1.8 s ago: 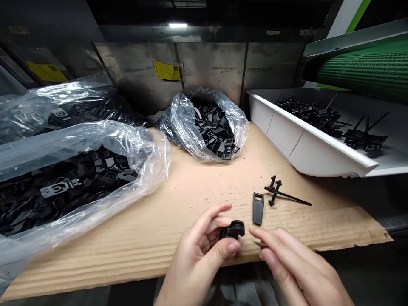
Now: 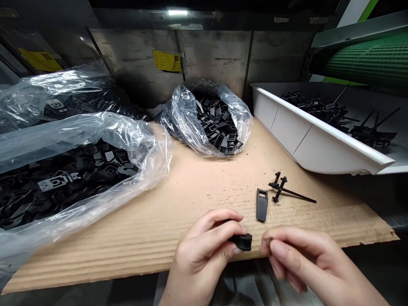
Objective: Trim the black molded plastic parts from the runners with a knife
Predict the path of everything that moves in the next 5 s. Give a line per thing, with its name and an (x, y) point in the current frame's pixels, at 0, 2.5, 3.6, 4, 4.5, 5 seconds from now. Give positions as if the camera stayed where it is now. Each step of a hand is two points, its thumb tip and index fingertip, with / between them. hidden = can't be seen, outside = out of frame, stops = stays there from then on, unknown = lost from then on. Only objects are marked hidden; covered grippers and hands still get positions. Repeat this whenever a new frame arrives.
trimming knife: hidden hidden (338, 243) (348, 255) (367, 264) (335, 228)
flat black slotted lever part: (262, 205) (245, 218) (245, 220) (246, 227) (230, 226) (232, 227)
left hand: (235, 240)/(251, 239) (234, 221)/(242, 215) (235, 230)/(246, 232) (235, 234)/(247, 236) (223, 219)/(227, 228) (225, 219)/(230, 230)

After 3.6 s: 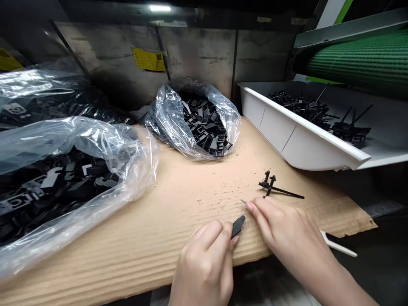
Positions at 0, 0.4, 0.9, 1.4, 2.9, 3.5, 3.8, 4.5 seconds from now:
trimming knife: (326, 241) (337, 252) (354, 263) (323, 229) (272, 243) (251, 212) (256, 234) (268, 238)
flat black slotted lever part: (237, 226) (237, 236) (219, 239) (221, 239) (234, 234) (237, 241) (234, 238) (230, 261)
left hand: (228, 237)/(239, 238) (228, 242)/(240, 243) (214, 228)/(218, 237) (216, 227)/(222, 239) (237, 231)/(246, 238) (237, 237)/(250, 243) (234, 235)/(244, 242) (228, 238)/(234, 268)
right hand: (254, 208)/(257, 226) (249, 206)/(242, 206) (279, 246)/(257, 233) (264, 246)/(244, 233) (270, 257)/(253, 235) (259, 225)/(248, 220) (263, 244)/(249, 233) (274, 238)/(264, 250)

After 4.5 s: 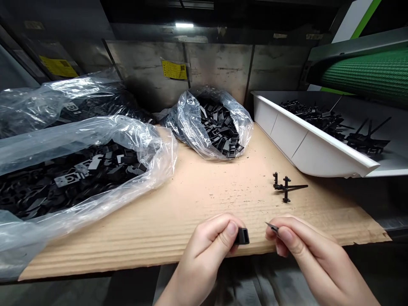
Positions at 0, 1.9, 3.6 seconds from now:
trimming knife: (274, 228) (277, 249) (325, 236)
flat black slotted lever part: (242, 235) (243, 244) hidden
left hand: (238, 223)/(243, 250) (241, 225)/(247, 255) (230, 150)/(237, 142)
right hand: (280, 229)/(270, 238) (243, 259)/(247, 252) (294, 214)/(279, 218)

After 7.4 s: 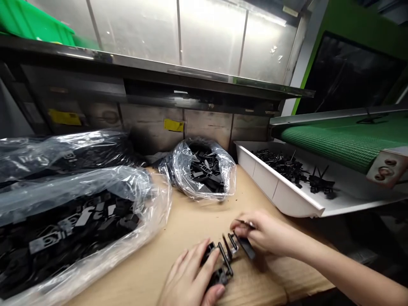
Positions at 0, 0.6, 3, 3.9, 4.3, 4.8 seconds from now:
trimming knife: (247, 225) (266, 234) hidden (259, 274) (259, 273) (262, 279)
black plastic runner: (228, 251) (225, 234) (267, 233) stops
black hook-shaped plastic part: (208, 254) (213, 252) (243, 267) (242, 270) (247, 274) (252, 278)
flat black slotted lever part: (246, 247) (236, 232) stops
black pronged buckle part: (220, 278) (223, 271) (204, 255) stops
right hand: (237, 233)/(230, 239) (234, 223)/(232, 231) unknown

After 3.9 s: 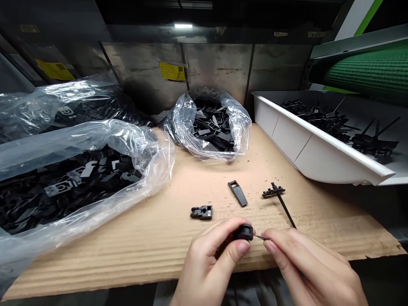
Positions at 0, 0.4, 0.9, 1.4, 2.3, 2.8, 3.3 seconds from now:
trimming knife: (263, 238) (263, 237) (267, 244) (270, 251) (291, 244) (284, 247) (277, 251)
black hook-shaped plastic part: (242, 233) (248, 238) (253, 243) (250, 239) (254, 251) (257, 253) (255, 234)
left hand: (247, 242)/(254, 227) (249, 244)/(263, 236) (248, 245)/(268, 244) (252, 242)/(267, 237) (247, 256)/(268, 251) (245, 254)/(263, 241) (250, 242)/(259, 228)
right hand: (272, 256)/(263, 246) (272, 247)/(265, 247) (274, 286)/outside (273, 264)/(256, 238) (291, 256)/(277, 238) unknown

